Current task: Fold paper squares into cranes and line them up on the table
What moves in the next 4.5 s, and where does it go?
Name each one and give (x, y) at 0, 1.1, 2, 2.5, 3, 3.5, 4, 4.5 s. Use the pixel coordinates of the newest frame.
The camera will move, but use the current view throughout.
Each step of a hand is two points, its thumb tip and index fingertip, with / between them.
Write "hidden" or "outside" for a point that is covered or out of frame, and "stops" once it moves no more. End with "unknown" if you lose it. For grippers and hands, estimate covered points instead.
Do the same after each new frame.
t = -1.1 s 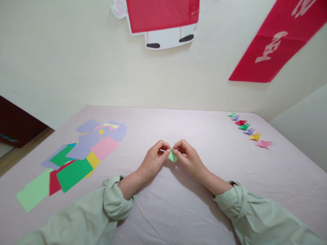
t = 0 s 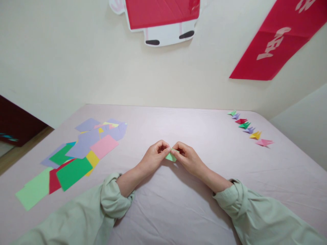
light green folded origami paper: (171, 157) (172, 147) (169, 145) (170, 145) (171, 146) stops
right hand: (171, 151)/(173, 156) (175, 144)/(176, 149) (177, 146)/(176, 144) (176, 148)/(176, 147) (176, 149)/(177, 149) (177, 150)/(178, 150) (176, 148)/(178, 149) (175, 148)/(177, 149)

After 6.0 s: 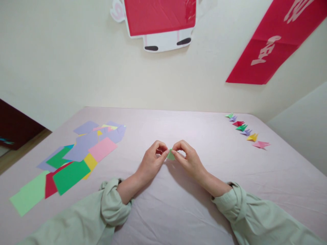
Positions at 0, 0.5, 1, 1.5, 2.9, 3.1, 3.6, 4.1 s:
left hand: (169, 151)/(168, 151) (169, 152)/(169, 152) (170, 153)/(169, 153) (171, 153)/(169, 153) (172, 154)/(169, 158) (171, 153)/(167, 159) stops

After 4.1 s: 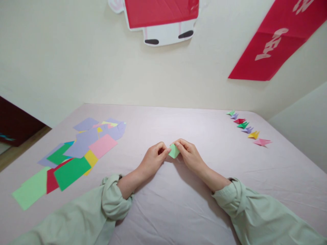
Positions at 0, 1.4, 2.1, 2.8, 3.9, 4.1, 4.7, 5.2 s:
light green folded origami paper: (174, 151) (169, 153) (168, 149) (168, 157) stops
left hand: (171, 149)/(166, 156) (170, 146)/(166, 152) (165, 145)/(162, 153) (164, 158)/(166, 157) (166, 172)/(169, 165) (166, 173)/(169, 165) (166, 175)/(168, 165) (165, 177)/(168, 166)
right hand: (174, 143)/(175, 151) (173, 147)/(179, 155) (180, 150)/(173, 144) (175, 157)/(169, 159) (172, 154)/(171, 157) stops

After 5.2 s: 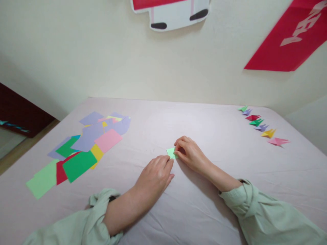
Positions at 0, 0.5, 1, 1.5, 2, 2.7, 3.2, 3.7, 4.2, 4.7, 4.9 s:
left hand: (170, 174)/(173, 163) (170, 174)/(172, 161) (170, 174)/(173, 161) (170, 173)/(172, 162) (170, 174)/(173, 162) (164, 153)/(170, 150) (169, 150)/(174, 148) (168, 160)/(170, 162) (168, 157)/(168, 159) stops
right hand: (176, 151)/(177, 152) (177, 151)/(176, 152) (180, 160)/(172, 158) (181, 161)/(174, 156) (183, 161)/(175, 153) (180, 161)/(171, 156) (180, 161)/(171, 157) (180, 164)/(171, 161) (181, 164)/(173, 163) (179, 165)/(174, 165) (178, 165)/(174, 166)

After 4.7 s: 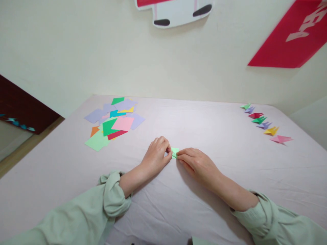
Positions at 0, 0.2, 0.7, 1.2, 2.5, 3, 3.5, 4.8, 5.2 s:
left hand: (170, 151)/(170, 153) (170, 151)/(170, 153) (170, 151)/(169, 153) (169, 150)/(169, 152) (170, 156)/(175, 153) (170, 160)/(175, 152) (174, 157)/(175, 155) (171, 157)/(173, 156) (176, 159)/(173, 155)
right hand: (181, 160)/(176, 160) (181, 161)/(176, 161) (180, 162)/(174, 161) (179, 163)/(174, 161) (180, 166)/(175, 162) (186, 166)/(179, 166) (185, 164)/(176, 161) (180, 140)/(177, 139) (179, 141)/(175, 140)

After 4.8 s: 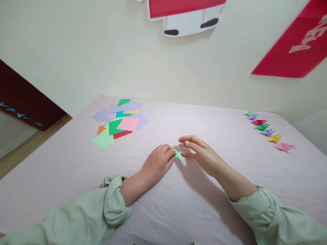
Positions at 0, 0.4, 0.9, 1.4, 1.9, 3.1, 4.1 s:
light green folded origami paper: (178, 155) (176, 154) (171, 153) (177, 149) (180, 154) stops
left hand: (174, 159)/(176, 158) (179, 161)/(176, 157) (172, 155)/(173, 156) (173, 150)/(172, 144) (178, 158)/(179, 157) (178, 163)/(181, 160) (174, 168)/(176, 161)
right hand: (184, 142)/(181, 141) (183, 143)/(179, 142) (182, 145)/(177, 145) (180, 148)/(179, 141) (184, 147)/(182, 144) (186, 154)/(186, 156) (188, 154)/(185, 155)

